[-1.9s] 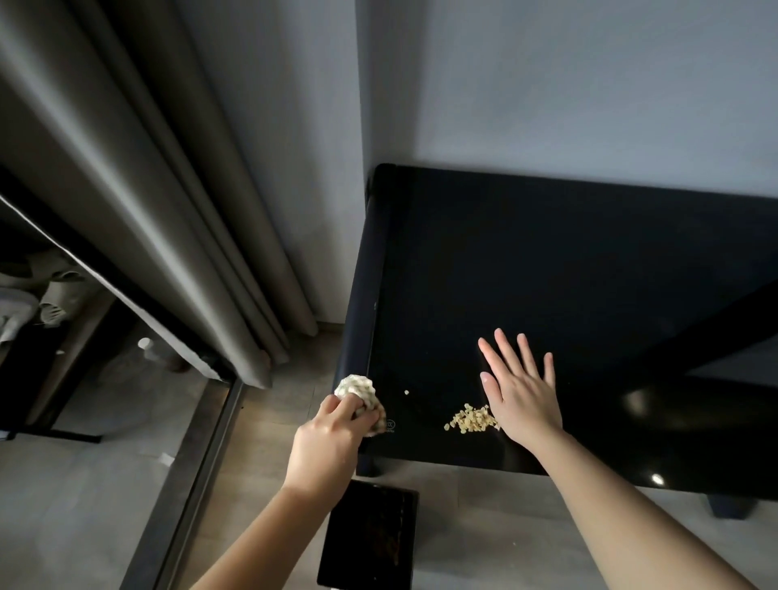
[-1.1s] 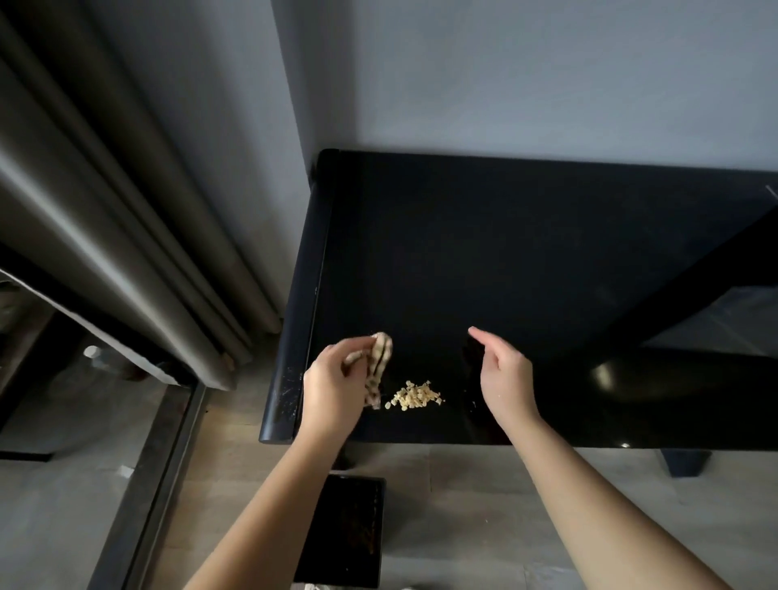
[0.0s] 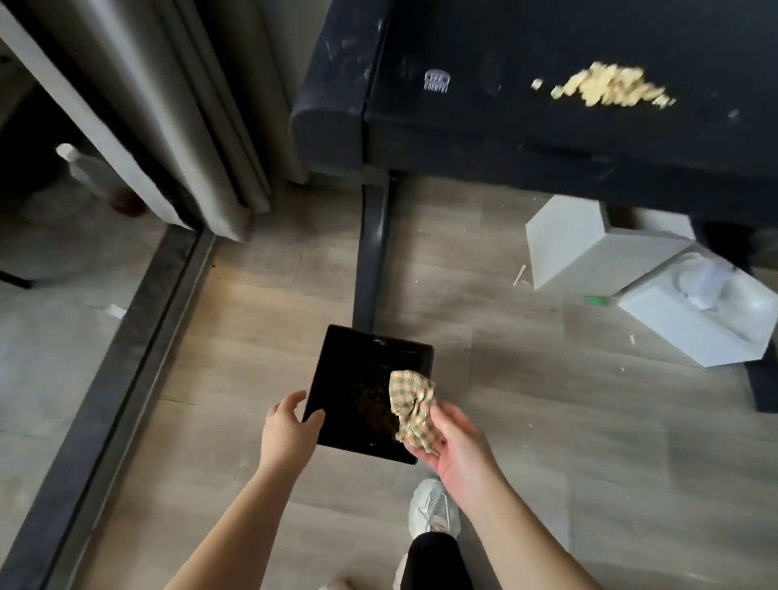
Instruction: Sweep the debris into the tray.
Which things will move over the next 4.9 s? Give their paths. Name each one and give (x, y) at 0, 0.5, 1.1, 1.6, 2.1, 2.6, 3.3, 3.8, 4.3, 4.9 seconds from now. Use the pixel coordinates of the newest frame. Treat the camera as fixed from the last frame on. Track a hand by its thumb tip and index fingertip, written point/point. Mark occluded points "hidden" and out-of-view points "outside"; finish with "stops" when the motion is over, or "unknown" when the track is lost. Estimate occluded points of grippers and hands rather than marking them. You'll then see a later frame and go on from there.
checkered cloth: (413, 409) (401, 411) (500, 379) outside outside outside (558, 37) (469, 81) (715, 93) (527, 130)
pile of yellow crumbs: (610, 86) (610, 86) (610, 86) (610, 86) (610, 86) (610, 86) (555, 123) (562, 132) (569, 140) (531, 209)
black square bin (tray): (368, 393) (373, 400) (458, 383) (552, 328) (535, 301) (544, 302) (502, 291) (498, 293) (502, 291) (484, 291)
left hand: (319, 408)/(305, 391) (319, 407)/(322, 404) (368, 396)/(386, 406) (437, 346)/(462, 357) (414, 280)/(442, 282) (418, 272)/(435, 281) (388, 262)/(410, 265) (374, 257)/(395, 260) stops
right hand: (428, 409)/(419, 405) (413, 411)/(407, 406) (525, 380)/(515, 369) outside outside outside (602, 78)/(575, 10) (519, 93)/(465, 82) (745, 161)/(721, 85) (578, 171)/(529, 99)

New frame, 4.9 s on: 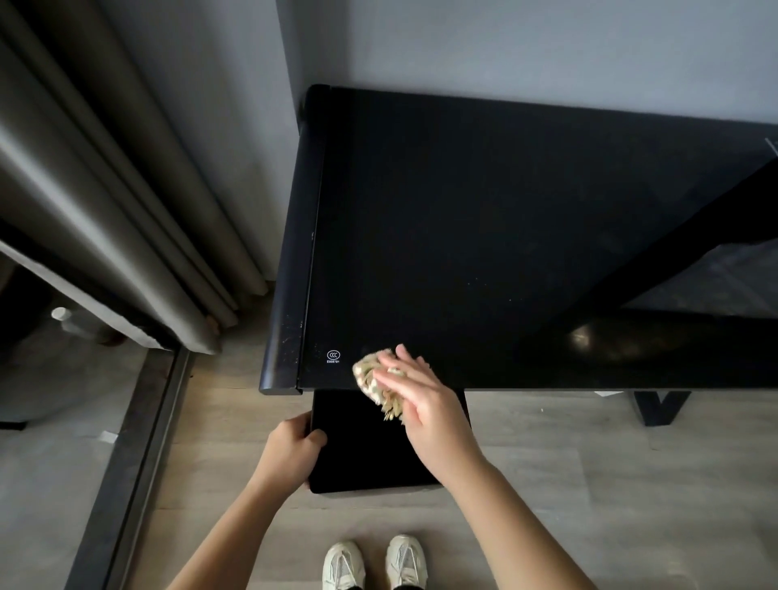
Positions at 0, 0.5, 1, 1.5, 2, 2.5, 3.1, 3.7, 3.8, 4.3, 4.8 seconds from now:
checkered cloth: (381, 377) (457, 352) (348, 305) (299, 368) (354, 350) (519, 282) (397, 370) (395, 462) (388, 468) (362, 476) (343, 487)
black square bin (tray): (383, 439) (391, 442) (371, 449) (378, 441) (376, 441) (395, 446) (407, 442) (382, 454) (375, 458) (352, 466) (343, 480)
left hand: (315, 439)/(327, 440) (318, 443)/(328, 441) (302, 446)/(316, 439) (303, 438)/(312, 442) (305, 436)/(318, 432) (323, 434)/(337, 429) (341, 435)/(351, 435) (326, 482)/(337, 478) (322, 487)/(333, 484) (305, 494)/(314, 478) (296, 498)/(290, 483)
right hand: (408, 394)/(379, 364) (476, 384)/(460, 343) (371, 330)/(352, 293) (333, 370)/(298, 374) (383, 360)/(352, 346) (534, 307)/(522, 272) (431, 378)/(395, 364) (400, 470)/(387, 449) (387, 470)/(377, 457) (370, 481)/(354, 466) (352, 479)/(351, 477)

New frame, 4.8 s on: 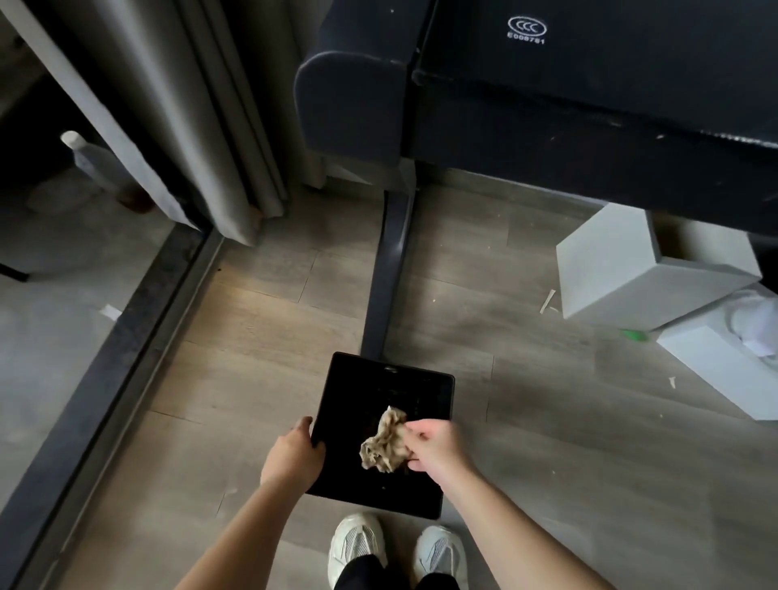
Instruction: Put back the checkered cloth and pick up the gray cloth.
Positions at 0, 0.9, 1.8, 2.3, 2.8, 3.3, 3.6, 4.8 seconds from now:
checkered cloth: (387, 442) hidden hidden hidden hidden hidden hidden outside
black square bin (tray): (382, 433) (385, 399) stops

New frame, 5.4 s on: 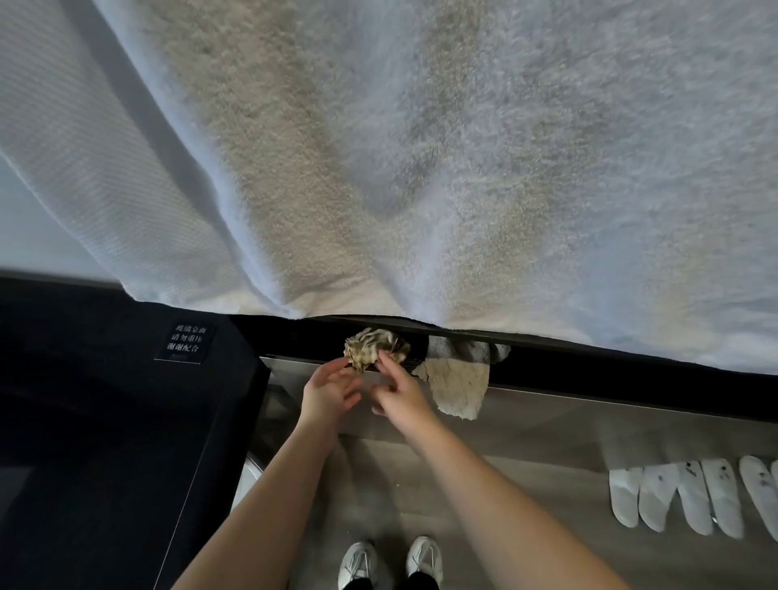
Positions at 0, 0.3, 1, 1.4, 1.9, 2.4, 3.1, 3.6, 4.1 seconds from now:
gray cloth: (459, 372) (459, 372) (448, 376) (473, 471) outside outside outside outside outside
left hand: (349, 377)/(349, 363) (354, 385)/(375, 354) (388, 411)/(403, 396) (462, 468)/(469, 429) outside outside outside outside outside
right hand: (374, 388)/(378, 350) (391, 382)/(385, 346) (455, 389)/(454, 386) (508, 466)/(500, 467) outside outside outside outside outside

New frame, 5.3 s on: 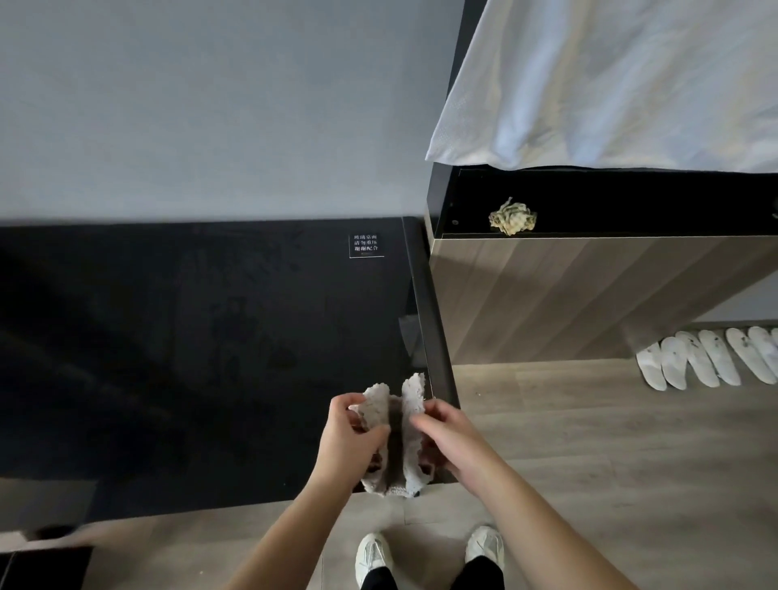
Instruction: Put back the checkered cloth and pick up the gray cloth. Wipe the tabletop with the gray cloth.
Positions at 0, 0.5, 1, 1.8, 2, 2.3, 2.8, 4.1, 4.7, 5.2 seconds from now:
gray cloth: (395, 440) (392, 436) (388, 425) (401, 344) (393, 299) (375, 241) (381, 243) (387, 248) (351, 264) (404, 251)
left hand: (384, 425)/(364, 398) (392, 417)/(371, 387) (377, 419)/(368, 376) (368, 345)/(355, 311) (364, 299)/(348, 272) (347, 241)/(333, 222) (313, 262)/(298, 236) (319, 279)/(312, 237) (303, 288)/(292, 245) (330, 304)/(321, 260)
right hand: (409, 418)/(409, 419) (397, 419)/(395, 422) (416, 398)/(390, 411) (425, 333)/(423, 324) (414, 289)/(413, 281) (404, 243)/(412, 221) (371, 237)/(375, 224) (376, 245)/(379, 230) (335, 268)/(336, 249) (389, 248)/(395, 233)

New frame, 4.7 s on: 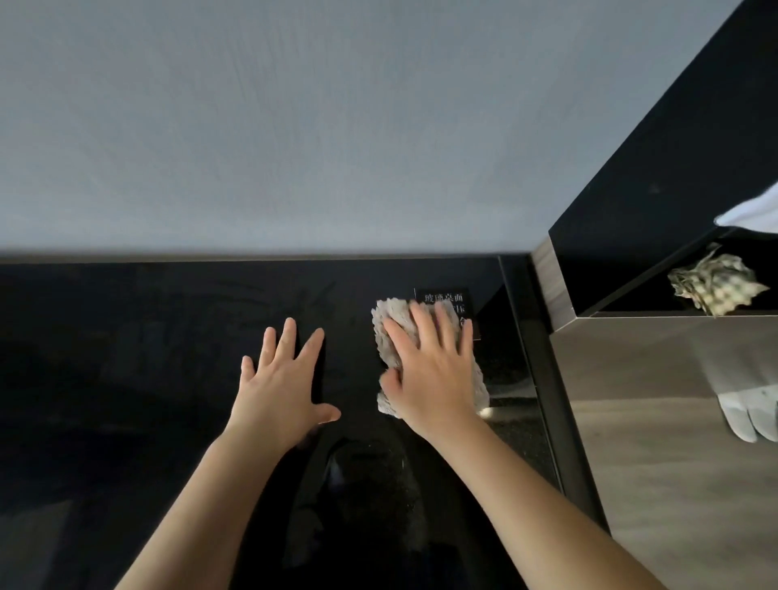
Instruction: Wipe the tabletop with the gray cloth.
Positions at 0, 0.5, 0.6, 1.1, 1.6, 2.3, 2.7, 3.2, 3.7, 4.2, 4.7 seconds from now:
gray cloth: (425, 359) (510, 327) (513, 341) (515, 382) (467, 437) (464, 525) (495, 471) (528, 393) (575, 562) (520, 519) (464, 572)
left hand: (340, 406)/(317, 319) (391, 442)/(372, 351) (389, 445)/(371, 353) (393, 484)/(378, 377) (373, 503)/(341, 401) (367, 576)/(348, 443) outside/(363, 463) (415, 579)/(382, 441) outside/(374, 477) outside/(352, 529) outside/(324, 507)
right hand: (397, 370)/(395, 324) (488, 325)/(489, 288) (492, 341)/(491, 299) (490, 383)/(482, 338) (441, 446)/(422, 395) (447, 547)/(408, 490) (471, 475)/(457, 416) (506, 389)/(503, 342) (565, 567)/(568, 502) (489, 516)/(487, 456) (438, 586)/(408, 518)

